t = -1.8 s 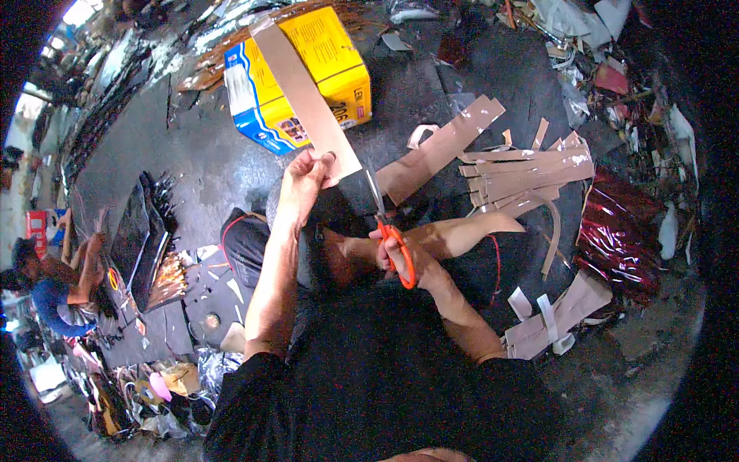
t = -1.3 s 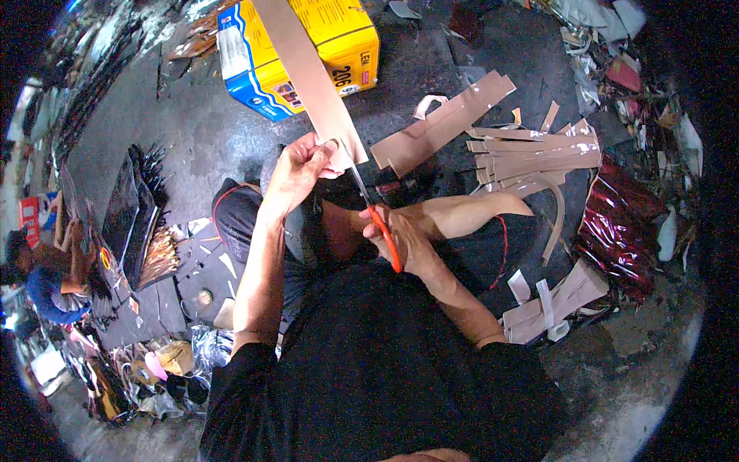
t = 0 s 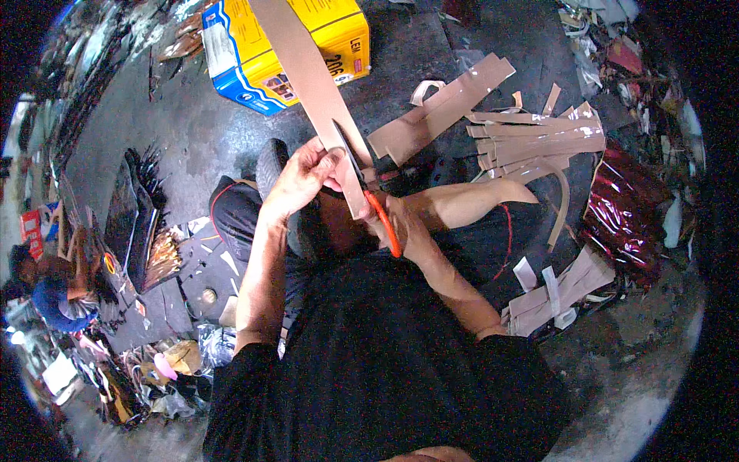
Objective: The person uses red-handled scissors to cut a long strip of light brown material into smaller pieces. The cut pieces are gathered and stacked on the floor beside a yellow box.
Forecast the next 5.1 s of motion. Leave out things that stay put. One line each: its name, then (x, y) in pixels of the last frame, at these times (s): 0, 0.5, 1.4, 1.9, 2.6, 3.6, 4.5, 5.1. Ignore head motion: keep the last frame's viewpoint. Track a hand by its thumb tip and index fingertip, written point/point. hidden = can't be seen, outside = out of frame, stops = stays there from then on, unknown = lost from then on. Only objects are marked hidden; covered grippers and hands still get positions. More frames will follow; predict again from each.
red-handled scissors: (369, 196) (368, 193) (362, 170) (365, 161) (364, 165) (362, 162) (444, 136) (627, 166)
long light brown strip: (318, 95) (326, 111) (336, 116) (341, 124) (342, 135) (341, 151) (410, 143) (540, 140)
left hand: (339, 152)/(346, 150) (339, 155)/(345, 150) (337, 130)/(345, 131) (340, 120)/(347, 119) (324, 90)/(330, 94) (321, 79)/(332, 79) (420, 94)/(389, 44) (497, 132)/(499, 129)
right hand: (360, 212)/(365, 210) (365, 207)/(359, 206) (355, 179)/(356, 184) (356, 174)/(362, 179) (363, 181)/(358, 176) (356, 187)/(355, 176) (430, 145)/(440, 134) (632, 149)/(630, 151)

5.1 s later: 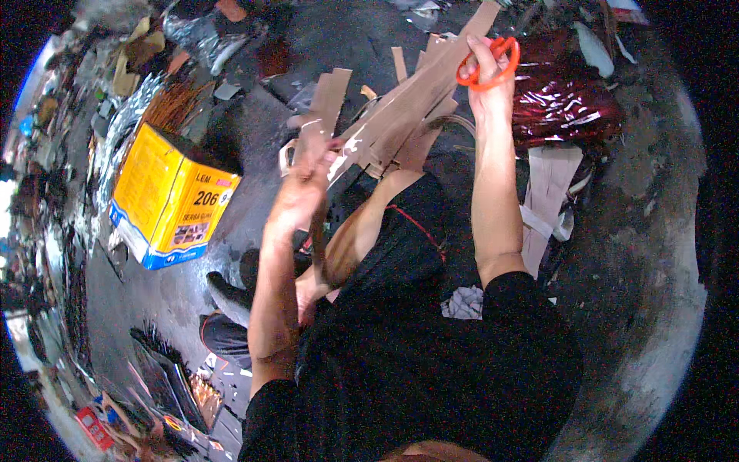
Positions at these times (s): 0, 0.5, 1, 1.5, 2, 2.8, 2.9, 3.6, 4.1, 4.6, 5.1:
red-handled scissors: (485, 60) (394, 111) (463, 85) (406, 131) (373, 152) (299, 271) (290, 274) (300, 273) (292, 276) (293, 277) (292, 271)
long light brown strip: (387, 121) (366, 139) (420, 110) hidden hidden hidden hidden hidden hidden hidden hidden
long light brown strip: (322, 115) (322, 115) (319, 135) (286, 77) (115, 144) (182, 203) (184, 203) (194, 209) (201, 216) (207, 227) (220, 235)
left hand: (333, 157)/(339, 149) (366, 151)/(372, 158) (310, 200)/(296, 194) (249, 81)/(264, 77) (111, 159)/(122, 147) (229, 241)/(238, 238) (231, 244)/(239, 241) (247, 253)/(255, 249) (239, 251)/(243, 240) (230, 251)/(235, 242) (232, 252)/(239, 244)
right hand: (474, 41)/(478, 43) (383, 113)/(378, 122) (447, 82)/(451, 84) (386, 133)/(389, 131) (352, 166)/(359, 149) (307, 293)/(305, 284) (295, 296)/(295, 291) (303, 293)/(304, 280) (297, 292)/(300, 284) (299, 296)/(301, 287) (301, 286)/(300, 284)

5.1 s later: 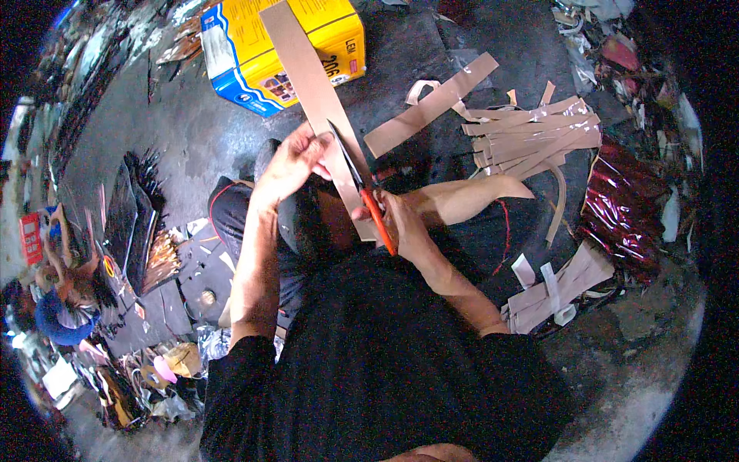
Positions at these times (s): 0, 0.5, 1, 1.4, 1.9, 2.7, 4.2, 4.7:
red-handled scissors: (365, 193) (362, 178) (359, 176) (356, 168) (357, 161) (358, 170) (414, 153) (604, 127)
long light brown strip: (322, 111) (326, 113) (328, 118) (333, 130) (335, 132) (335, 151) (333, 107) (525, 135)
left hand: (328, 135)/(337, 133) (335, 134)/(341, 131) (324, 129)/(333, 126) (322, 122)/(330, 118) (323, 115)/(332, 111) (307, 89)/(318, 92) (308, 22)/(325, 9) (433, 171)/(430, 156)
right hand: (368, 213)/(360, 210) (351, 197)/(360, 199) (347, 192)/(353, 192) (343, 193)/(347, 179) (348, 186)/(341, 175) (344, 190)/(351, 176) (372, 158)/(391, 125) (603, 112)/(590, 113)

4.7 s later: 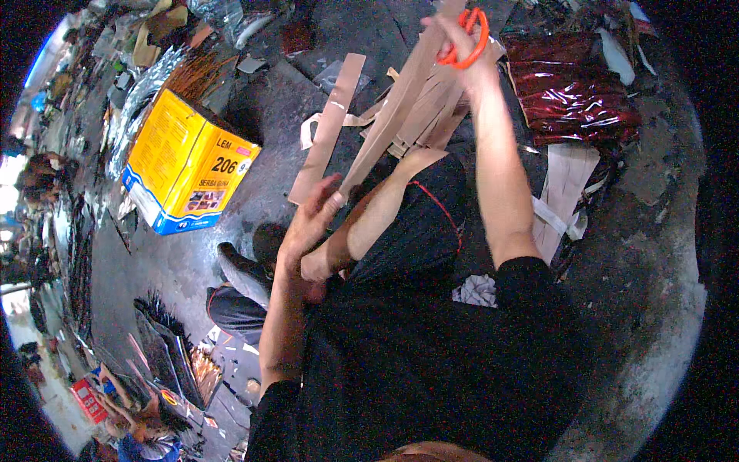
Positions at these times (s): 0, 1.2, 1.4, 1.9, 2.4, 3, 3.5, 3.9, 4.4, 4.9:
red-handled scissors: (462, 37) (403, 110) (356, 135) (206, 142) (211, 148) (313, 228) (321, 218) (318, 200) (318, 195) (317, 207)
long light brown strip: (328, 127) (129, 69) (176, 143) (130, 126) (205, 162) (201, 155) (208, 162) (217, 168) (226, 170) (234, 183)
left hand: (343, 196)/(340, 183) (117, 88)/(128, 78) (162, 164)/(168, 149) (18, 197)/(36, 142) (254, 223)/(262, 217) (239, 211)/(245, 207) (252, 219)/(256, 213) (270, 227)/(269, 222) (291, 234)/(290, 225) (247, 232)/(231, 211)
right hand: (448, 25)/(442, 37) (385, 121)/(390, 116) (334, 146)/(341, 138) (195, 172)/(203, 140) (208, 175)/(217, 162) (318, 241)/(311, 237) (325, 222)/(315, 230) (307, 222)/(307, 210) (301, 222)/(308, 207) (307, 234)/(303, 223)

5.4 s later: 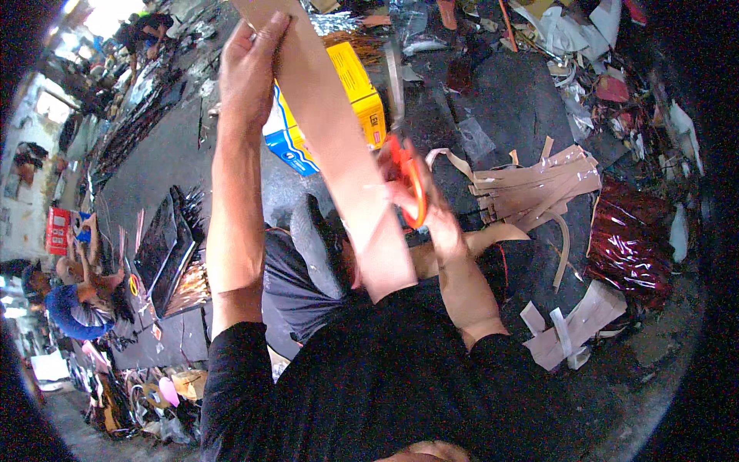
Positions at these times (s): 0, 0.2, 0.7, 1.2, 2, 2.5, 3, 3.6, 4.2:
red-handled scissors: (402, 156) (377, 184) (414, 210) (428, 139) (389, 246) stops
long light brown strip: (337, 144) (321, 141) (335, 152) (283, 95) (328, 134) (332, 142) (334, 151) (342, 166) (349, 175)
left hand: (276, 25)/(282, 21) (289, 47)/(295, 46) (265, 71)/(271, 73) (248, 141)/(251, 139) (361, 194)/(358, 184) (365, 201)/(359, 189) (363, 203)/(366, 200) stops
right hand: (369, 190)/(376, 164) (356, 215)/(368, 201) (406, 220)/(408, 215) (413, 150)/(419, 140) (384, 263)/(383, 256) (385, 264)/(388, 257) (381, 261)/(387, 255) (380, 261)/(385, 260) (383, 259)/(382, 261)

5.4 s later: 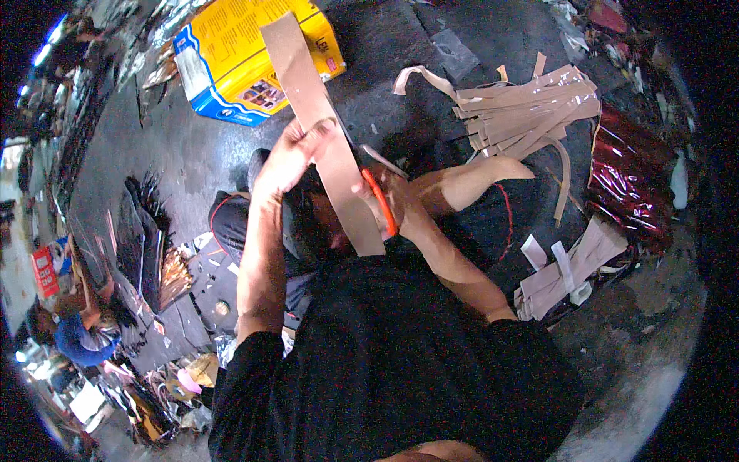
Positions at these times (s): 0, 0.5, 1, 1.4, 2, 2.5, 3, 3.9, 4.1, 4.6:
red-handled scissors: (366, 177) (362, 161) (358, 160) (356, 157) (355, 158) (364, 155) (418, 139) (394, 162) (391, 165) (401, 167)
long light brown strip: (323, 136) (325, 136) (325, 149) (323, 159) (325, 171) (336, 179) (232, 15) (274, 64) (278, 62) (270, 67)
left hand: (326, 122)/(332, 123) (328, 114)/(337, 108) (314, 100)/(317, 84) (316, 106)/(321, 99) (320, 114)/(327, 102) (337, 124)/(343, 111) unknown
right hand: (351, 187)/(359, 186) (346, 179)/(356, 176) (342, 182)/(352, 168) (344, 181)/(349, 159) (344, 182)/(352, 167) (352, 170)/(353, 160) (413, 140)/(400, 153) (390, 171)/(386, 175) (388, 173)/(383, 179) (397, 173)/(388, 185)

